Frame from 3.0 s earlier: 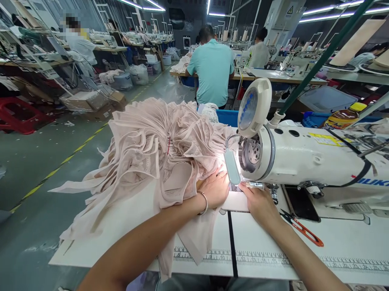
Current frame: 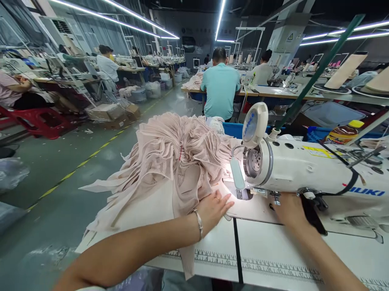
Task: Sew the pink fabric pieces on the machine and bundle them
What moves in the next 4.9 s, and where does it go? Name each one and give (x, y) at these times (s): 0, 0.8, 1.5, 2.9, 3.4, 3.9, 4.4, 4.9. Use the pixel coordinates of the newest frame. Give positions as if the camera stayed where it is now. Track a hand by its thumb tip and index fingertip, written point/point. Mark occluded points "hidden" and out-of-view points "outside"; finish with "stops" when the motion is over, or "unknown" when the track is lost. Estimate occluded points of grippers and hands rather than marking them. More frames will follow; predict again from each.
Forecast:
left hand: (222, 210)/(232, 202) (225, 206)/(226, 201) (238, 208)/(238, 203) (236, 205)/(235, 209) (244, 212)/(248, 204) (243, 209)/(247, 202) (241, 207)/(245, 200) (239, 205)/(242, 200)
right hand: (270, 193)/(259, 192) (254, 205)/(251, 205) (252, 200)/(251, 200) (247, 208)/(241, 200) (257, 204)/(241, 195) stops

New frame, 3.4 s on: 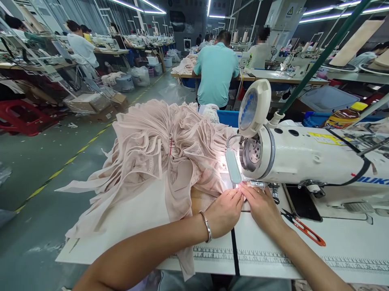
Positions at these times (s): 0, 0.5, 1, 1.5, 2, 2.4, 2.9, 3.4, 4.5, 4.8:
left hand: (240, 204)/(244, 195) (239, 202)/(243, 193) (237, 199)/(241, 191) (234, 197)/(238, 192) (229, 192)/(231, 193) (232, 197)/(236, 195) (234, 197)/(232, 199) (232, 196)/(231, 199) (223, 197)/(234, 193) (229, 194)/(233, 189)
right hand: (253, 195)/(237, 186) (254, 195)/(237, 185) (252, 193)/(237, 184) (251, 193)/(237, 185) (252, 196)/(236, 188) (246, 196)/(241, 194) (247, 193)/(244, 199) (250, 200)/(239, 197) (251, 198)/(239, 195) (251, 196)/(238, 192)

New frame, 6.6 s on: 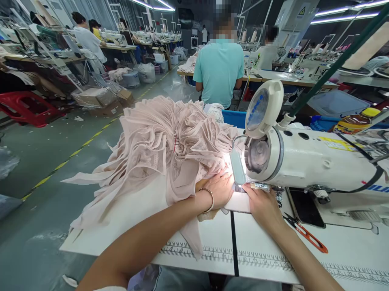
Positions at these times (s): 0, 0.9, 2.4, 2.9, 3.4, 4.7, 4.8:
left hand: (234, 188)/(236, 181) (234, 188)/(236, 181) (203, 220)/(219, 209) (207, 199)/(208, 192) (207, 200)/(210, 199) (236, 210)/(238, 197) (233, 204)/(237, 193)

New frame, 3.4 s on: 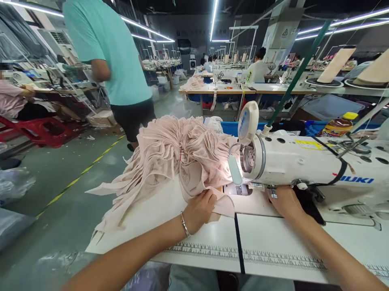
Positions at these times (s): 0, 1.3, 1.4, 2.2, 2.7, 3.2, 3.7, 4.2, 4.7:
left hand: (212, 203)/(214, 203) (239, 211)/(240, 200) (236, 206)/(239, 196) (238, 206)/(241, 198) (234, 202)/(242, 198) (241, 207)/(245, 200) (242, 207)/(245, 200) (241, 204)/(242, 203) (243, 206)/(247, 197)

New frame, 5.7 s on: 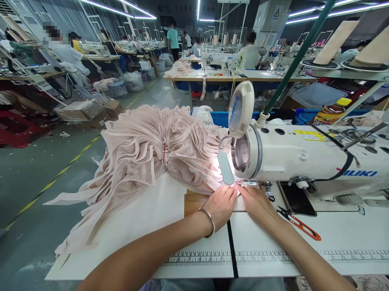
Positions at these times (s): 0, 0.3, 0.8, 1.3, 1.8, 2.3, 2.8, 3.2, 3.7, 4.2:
left hand: (233, 198)/(237, 190) (232, 198)/(236, 190) (220, 199)/(225, 194) (217, 200)/(229, 191) (228, 199)/(229, 200) (227, 197)/(229, 198) (222, 199)/(229, 197) (219, 200)/(229, 197) (224, 196)/(230, 193) (226, 191)/(230, 185)
right hand: (247, 193)/(233, 185) (246, 193)/(233, 185) (248, 194)/(234, 189) (249, 193)/(235, 187) (239, 196)/(237, 200) (244, 197)/(237, 197) (248, 198)/(235, 200) (246, 200)/(233, 198) (246, 197)/(234, 193) (248, 195)/(232, 188)

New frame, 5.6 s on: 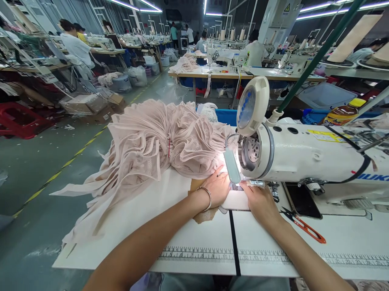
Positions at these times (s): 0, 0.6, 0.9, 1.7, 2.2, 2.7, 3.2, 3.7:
tied bundle of pink fabric pieces: (164, 151) (164, 151) (164, 151) (163, 151) (163, 150) (156, 148) (145, 144) (149, 147)
orange thread snips: (303, 226) (303, 226) (303, 226) (303, 226) (296, 221) (295, 237) (312, 190) (239, 210)
left hand: (229, 185)/(231, 183) (229, 185)/(230, 184) (229, 186)/(230, 184) (229, 185)/(233, 183) (224, 174)/(224, 178) unknown
right hand: (256, 193)/(239, 183) (254, 195)/(238, 182) (254, 195)/(237, 182) (254, 195)/(237, 181) (290, 220)/(288, 215) (298, 236)/(292, 233) (316, 205)/(303, 187) (238, 210)/(238, 209)

